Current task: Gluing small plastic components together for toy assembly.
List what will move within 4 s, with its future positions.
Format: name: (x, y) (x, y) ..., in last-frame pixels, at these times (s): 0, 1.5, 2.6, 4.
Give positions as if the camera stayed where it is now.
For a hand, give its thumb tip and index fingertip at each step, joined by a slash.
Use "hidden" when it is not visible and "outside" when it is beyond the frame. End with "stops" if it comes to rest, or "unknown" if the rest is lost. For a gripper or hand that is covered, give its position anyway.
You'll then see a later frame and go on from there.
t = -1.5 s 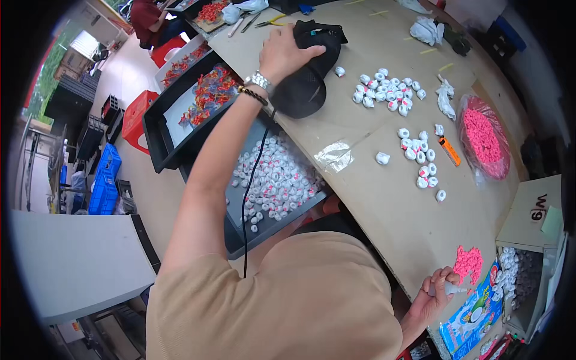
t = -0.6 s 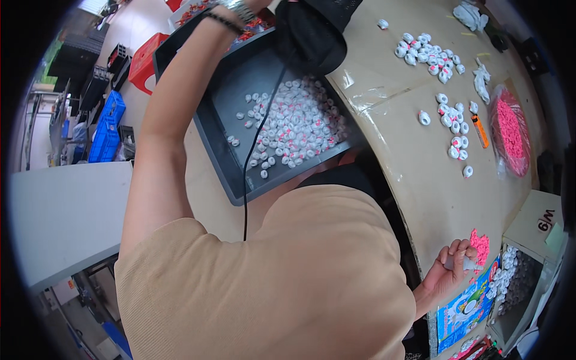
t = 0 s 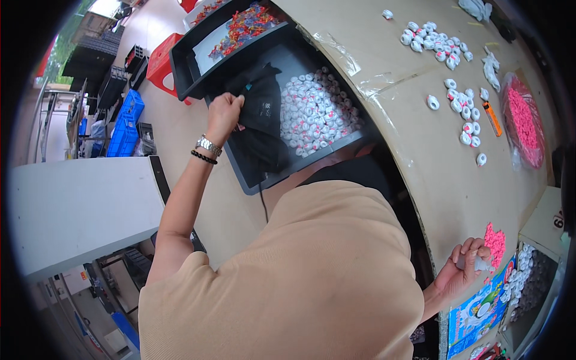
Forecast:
black cap: (261, 121) (398, 191) hidden hidden
translucent glue bottle: (472, 262) (469, 310) (480, 307) (480, 307)
left hand: (242, 97)/(236, 107) (489, 206)/(495, 206) (512, 267)/(528, 261) (539, 261)/(540, 250)
right hand: (473, 250)/(479, 253) (475, 298)/(479, 303) (520, 292)/(530, 291) (537, 253)/(538, 255)

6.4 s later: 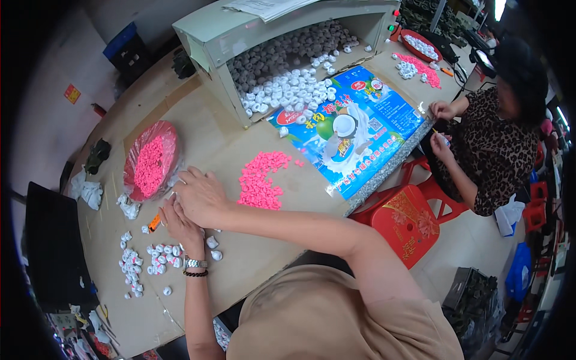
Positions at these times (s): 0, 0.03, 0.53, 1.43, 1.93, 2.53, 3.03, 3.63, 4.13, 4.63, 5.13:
handful of white plastic pieces: hidden hidden hidden (300, 110) (310, 97) hidden hidden hidden hidden hidden hidden
handful of white plastic pieces: hidden hidden hidden hidden hidden hidden hidden hidden hidden (297, 84) (183, 179)
left hand: (178, 206)/(174, 198) (179, 205)/(174, 197) (285, 153)/(267, 136) (310, 123)/(287, 106) (321, 103)/(308, 89) (268, 69)/(244, 61) (262, 56)/(259, 58) (260, 50)/(262, 52) (276, 38)/(279, 47) (289, 77)/(288, 73) (177, 179)/(178, 171)
right hand: (183, 199)/(182, 194) (187, 198)/(185, 195) (335, 87)/(338, 81) (296, 100)/(295, 96) (312, 79)/(306, 84) (266, 57)/(263, 53) (257, 46)/(255, 41) (260, 52)/(261, 47) (285, 41)/(287, 47) (301, 71)/(294, 71) (184, 171)/(185, 166)

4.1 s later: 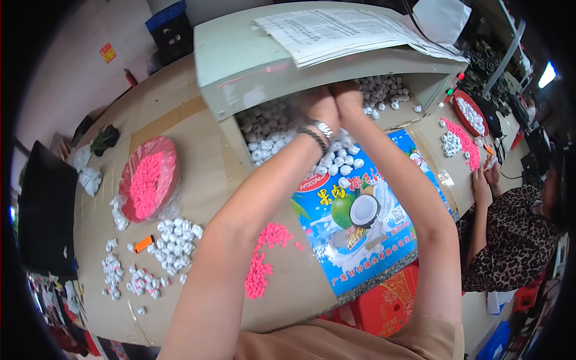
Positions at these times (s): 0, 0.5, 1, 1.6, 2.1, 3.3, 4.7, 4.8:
handful of white plastic pieces: hidden (324, 158) (175, 216) (173, 225) (181, 234) (181, 234) hidden hidden
handful of white plastic pieces: hidden hidden hidden hidden (331, 165) (318, 168) hidden hidden
left hand: (318, 73)/(320, 82) (314, 155)/(316, 141) (166, 220)/(169, 208) (172, 231)/(168, 214) (168, 284)/(159, 271) (323, 178)/(312, 166) (166, 288)/(163, 283) (158, 293)/(156, 288)
right hand: (329, 77)/(331, 83) (333, 147)/(326, 138) (175, 212)/(179, 202) (175, 230)/(174, 214) (357, 172)/(359, 153) (321, 164)/(324, 153) (243, 109)/(245, 86) (251, 98)/(256, 74)

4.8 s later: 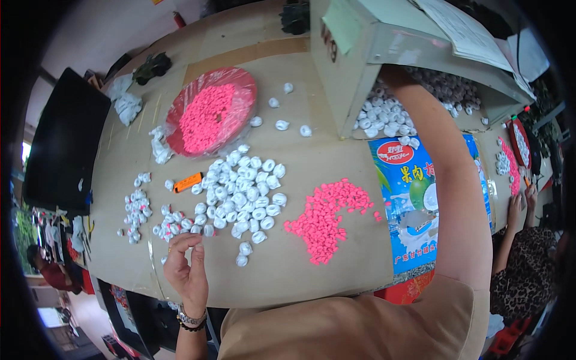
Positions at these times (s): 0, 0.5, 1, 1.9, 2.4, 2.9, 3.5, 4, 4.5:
translucent glue bottle: (414, 220) (414, 220) (414, 220) (414, 220) (414, 220) (414, 220) (414, 220) (421, 215) (350, 259)
cluster of white pieces with pink tips: (178, 224) (178, 224) (189, 224) (181, 217) (150, 206) (140, 208) stops
white plastic piece with pink tip: (169, 184) (169, 184) (169, 184) (169, 184) (169, 184) (174, 185) (165, 189) (158, 193) (158, 193)
left hand: (200, 247)/(198, 241) (182, 254)/(171, 242) (212, 243)/(187, 211) (204, 225)/(194, 214) (164, 210)/(157, 205) (172, 191)/(171, 177) (176, 174)/(173, 164) (210, 212)/(197, 183) (239, 229)/(219, 195)
right hand: (339, 56)/(347, 35) (419, 87)/(424, 67) (395, 232)/(406, 208) (413, 227)/(428, 208) (420, 227)/(433, 209) (444, 231)/(458, 229) (422, 219)/(452, 205) (418, 207)/(424, 198) (357, 239)/(364, 222)

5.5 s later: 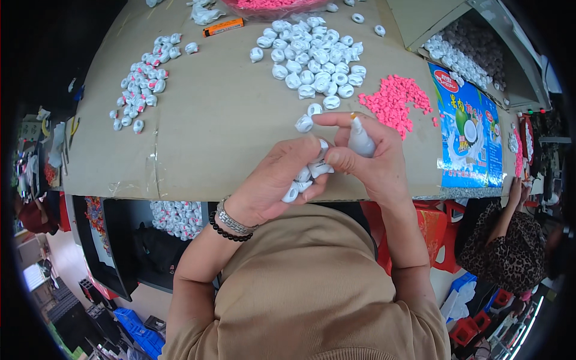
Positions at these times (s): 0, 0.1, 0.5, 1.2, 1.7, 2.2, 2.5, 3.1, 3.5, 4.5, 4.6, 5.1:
translucent glue bottle: (361, 141) (361, 150) (376, 153) (377, 157) (369, 160) (368, 159) (369, 159) (370, 161) (425, 132) (419, 156) (416, 157) (383, 184)
handful of white plastic pieces: (302, 178) (301, 183) (309, 190) (295, 177) (298, 180) (298, 182) (299, 181) (298, 180) (303, 184) (320, 192) (321, 192) (305, 181)
white plastic piece: (320, 147) (326, 149) (344, 146) (306, 138) (309, 144) (310, 145) (310, 145) (309, 143) (319, 149) (341, 162) (342, 162) (331, 162)
tiny pink plastic part: hidden hidden hidden hidden hidden hidden hidden hidden hidden (390, 150) (387, 151) (343, 172)
left hand: (308, 132)/(331, 158) (320, 140)/(337, 160) (324, 140)/(346, 144) (297, 137)/(312, 131) (303, 145)/(311, 136) (305, 147)/(313, 138) (306, 147)/(312, 138) (305, 145)/(308, 135) (304, 148)/(316, 143) (329, 161)/(337, 157) (331, 161)/(338, 156) (329, 168)/(330, 152)
right hand: (329, 150)/(328, 127) (323, 163)/(324, 137) (337, 158)/(349, 139) (366, 166)/(382, 148) (366, 167)/(379, 153) (367, 165)/(376, 152) (370, 164)/(379, 152) (372, 165)/(379, 153) (404, 138)/(417, 120) (390, 150)/(392, 149) (389, 151)/(391, 150) (349, 173)/(353, 170)

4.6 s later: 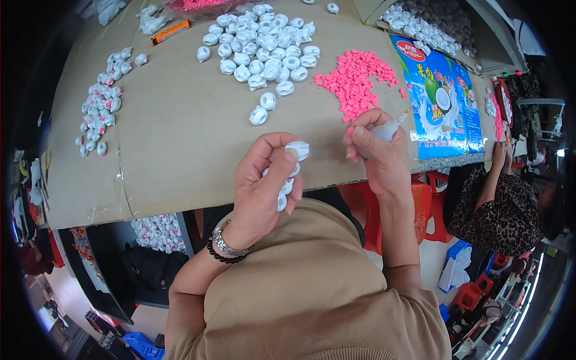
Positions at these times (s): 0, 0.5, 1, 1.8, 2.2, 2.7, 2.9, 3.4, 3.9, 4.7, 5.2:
translucent glue bottle: (383, 133) (352, 167) (343, 166) (352, 154) (348, 139) (351, 138) (351, 139) (368, 145) (346, 161) stops
handful of white plastic pieces: (285, 185) (267, 176) (267, 178) (189, 140) (181, 143) (258, 170) (261, 175) (262, 182) (266, 180) stops
white plastic piece: (297, 150) (289, 152) (289, 153) (196, 121) (163, 95) stops
tiny pink plastic part: (350, 130) (305, 160) (300, 159) (213, 113) (171, 93) stops
left hand: (290, 150)/(299, 144) (290, 158)/(290, 141) (290, 160)/(287, 141) (199, 123)/(194, 114) (194, 124)/(191, 104) (239, 133)/(272, 129) (245, 133)/(276, 131) (257, 144)/(284, 140) (270, 151)/(285, 141) stops
right hand: (355, 131)/(356, 129) (313, 161)/(316, 157) (308, 158)/(314, 154) (311, 154)/(314, 140) (328, 145)/(338, 114) (341, 152)/(361, 125) (343, 152)/(364, 127) (359, 153)/(377, 133) (346, 170)/(355, 155) stops

